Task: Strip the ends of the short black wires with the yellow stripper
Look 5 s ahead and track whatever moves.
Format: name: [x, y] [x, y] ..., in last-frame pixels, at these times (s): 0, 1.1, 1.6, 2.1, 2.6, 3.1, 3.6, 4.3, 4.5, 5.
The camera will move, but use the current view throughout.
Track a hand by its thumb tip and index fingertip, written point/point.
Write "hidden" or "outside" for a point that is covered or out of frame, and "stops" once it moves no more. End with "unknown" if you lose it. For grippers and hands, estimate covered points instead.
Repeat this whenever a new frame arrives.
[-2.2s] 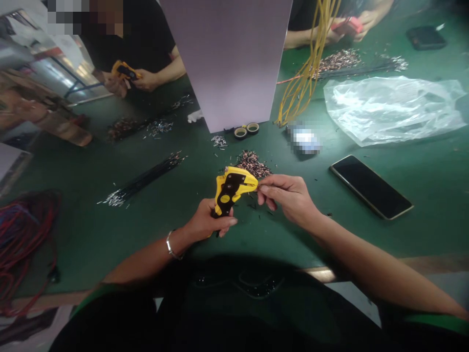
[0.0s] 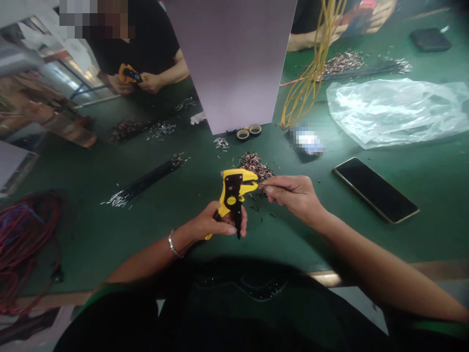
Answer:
yellow and black wire stripper: [232, 195] [229, 190] [218, 183] [213, 176] [214, 178] [223, 182] [233, 190] [237, 194] [236, 193] [232, 189]
short black wire: [259, 185] [257, 184] [257, 182] [251, 202] hidden hidden hidden hidden hidden hidden
left hand: [238, 234]/[245, 220] [241, 222]/[231, 220] [234, 214]/[235, 206] [233, 204]/[230, 197] [232, 205]/[228, 201] [235, 213]/[239, 202] [243, 222]/[247, 209] [247, 219]/[244, 219] [246, 218]/[240, 218] [242, 215]/[237, 213]
right hand: [267, 189]/[259, 192] [265, 189]/[257, 191] [266, 187]/[258, 190] [256, 204]/[247, 208] [260, 197]/[253, 202] [260, 192]/[255, 199] [259, 198]/[265, 212] [253, 204]/[262, 221] [252, 206]/[262, 222] [249, 199]/[252, 212]

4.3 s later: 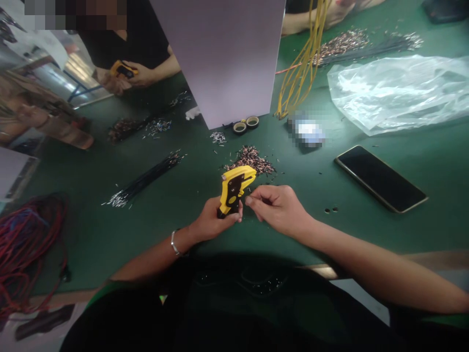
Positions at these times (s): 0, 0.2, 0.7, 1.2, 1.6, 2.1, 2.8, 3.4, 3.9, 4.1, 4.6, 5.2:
short black wire: [245, 198] [245, 198] [243, 194] [253, 174] stops
left hand: [244, 215]/[241, 215] [244, 214]/[238, 214] [240, 211]/[234, 209] [233, 221]/[237, 211] [233, 222]/[236, 213] [235, 222]/[236, 215] [237, 217]/[228, 216] [235, 223]/[237, 212] [235, 227]/[242, 214] [235, 228]/[244, 215] [236, 224]/[242, 214] [238, 223]/[236, 219]
right hand: [249, 199]/[259, 216] [248, 201]/[259, 217] [245, 195]/[249, 208] [260, 180]/[250, 181] [259, 181]/[249, 181] [258, 182]/[249, 184] [257, 182]/[249, 185] [257, 182]/[249, 182] [260, 182]/[250, 181] stops

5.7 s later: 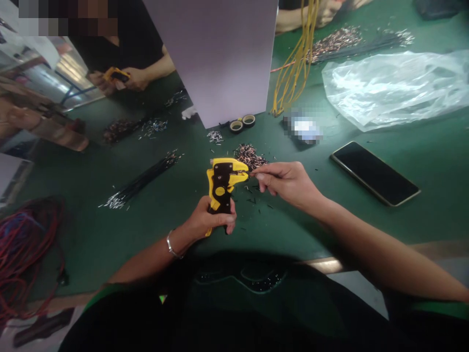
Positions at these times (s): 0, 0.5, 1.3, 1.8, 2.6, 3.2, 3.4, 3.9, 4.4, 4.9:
yellow and black wire stripper: [222, 185] [211, 174] [214, 176] [218, 176] [231, 187] [232, 187] [233, 188] [229, 185] [223, 183] [226, 187]
short black wire: [250, 173] [254, 174] [246, 194] hidden hidden hidden hidden hidden hidden hidden
short black wire: hidden hidden hidden [255, 183] [249, 189] [245, 194] [243, 196] [242, 192] [249, 170] [253, 174]
left hand: [238, 218]/[234, 213] [228, 202]/[230, 194] [230, 202]/[227, 199] [230, 206]/[230, 201] [240, 220]/[245, 205] [241, 215]/[242, 215] [242, 216]/[239, 217] [240, 210]/[231, 210] [229, 220]/[238, 208] [228, 224]/[239, 212]
right hand: [260, 177]/[252, 180] [260, 177]/[254, 180] [252, 195]/[244, 201] [256, 185]/[250, 189] [254, 193]/[247, 199] [249, 200]/[246, 215] [249, 201]/[247, 215] [250, 197]/[239, 199] [262, 175]/[252, 173] [260, 179]/[255, 179]

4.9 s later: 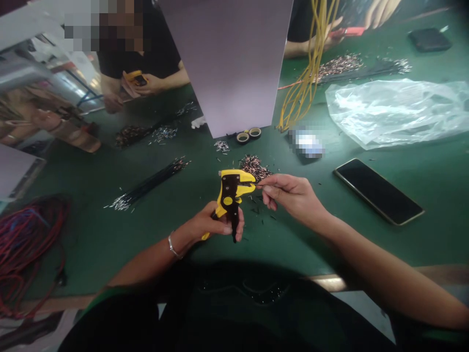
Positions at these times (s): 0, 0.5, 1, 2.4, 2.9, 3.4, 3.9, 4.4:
yellow and black wire stripper: [230, 196] [231, 197] [231, 197] [215, 180] [218, 182] [220, 183] [226, 190] [236, 196]
short black wire: [256, 184] [257, 185] [259, 186] [255, 195] [247, 206] hidden hidden hidden
left hand: [231, 233]/[242, 221] [236, 234]/[241, 223] [239, 232]/[238, 225] [233, 208]/[231, 203] [234, 210]/[230, 206] [235, 213]/[233, 205] [238, 226]/[242, 209] [244, 230]/[248, 215]
right hand: [263, 190]/[258, 189] [263, 190]/[258, 190] [263, 189]/[258, 190] [260, 198]/[255, 202] [254, 209]/[248, 214] [258, 198]/[255, 204] [256, 198]/[258, 207] [254, 202]/[259, 216]

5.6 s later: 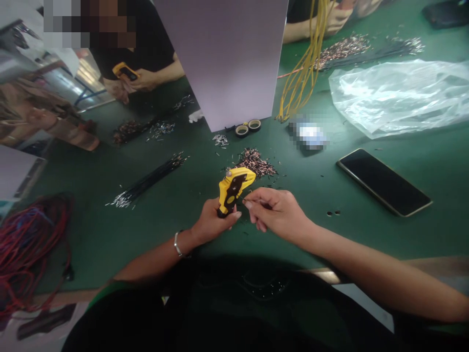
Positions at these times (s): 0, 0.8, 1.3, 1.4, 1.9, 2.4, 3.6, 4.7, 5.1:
yellow and black wire stripper: [232, 192] [227, 188] [229, 192] [229, 192] [229, 192] [229, 193] [218, 183] [219, 180] [218, 178]
short black wire: [243, 201] [253, 179] [256, 182] [256, 182] [256, 183] [257, 182] [255, 182] [250, 199] [247, 205]
left hand: [242, 215]/[232, 218] [235, 223]/[238, 213] [232, 227]/[239, 218] [232, 227]/[238, 218] [234, 228]/[239, 219] [238, 227]/[235, 222] [234, 212]/[233, 205] stops
right hand: [246, 204]/[247, 212] [259, 186]/[257, 183] [256, 186]/[258, 188] [257, 186]/[258, 188] [258, 186]/[258, 188] [257, 185]/[257, 186] [256, 185]/[260, 188] [251, 202]/[256, 209] [248, 210]/[252, 216]

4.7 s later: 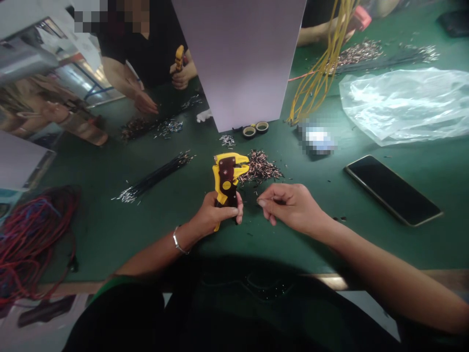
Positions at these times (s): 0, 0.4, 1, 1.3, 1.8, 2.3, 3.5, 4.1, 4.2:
yellow and black wire stripper: [227, 179] [227, 178] [232, 182] [231, 181] [237, 189] [243, 194] [239, 192] [238, 190] [235, 189]
short black wire: hidden hidden hidden [262, 190] [262, 190] [257, 197] [250, 198] [266, 183] [268, 181]
left hand: [240, 212]/[240, 203] [244, 212]/[242, 203] [242, 213]/[242, 207] [242, 215]/[245, 204] [245, 228]/[253, 207] [251, 227]/[254, 218] [252, 218]/[241, 217] [244, 226]/[249, 213] [242, 225]/[248, 212]
right hand: [259, 203]/[264, 211] [255, 211]/[259, 217] [260, 214]/[260, 223] [267, 193]/[269, 201] [268, 193]/[267, 201] [264, 200]/[266, 211] [256, 201]/[257, 209] [266, 184]/[269, 186] [269, 182]/[273, 185]

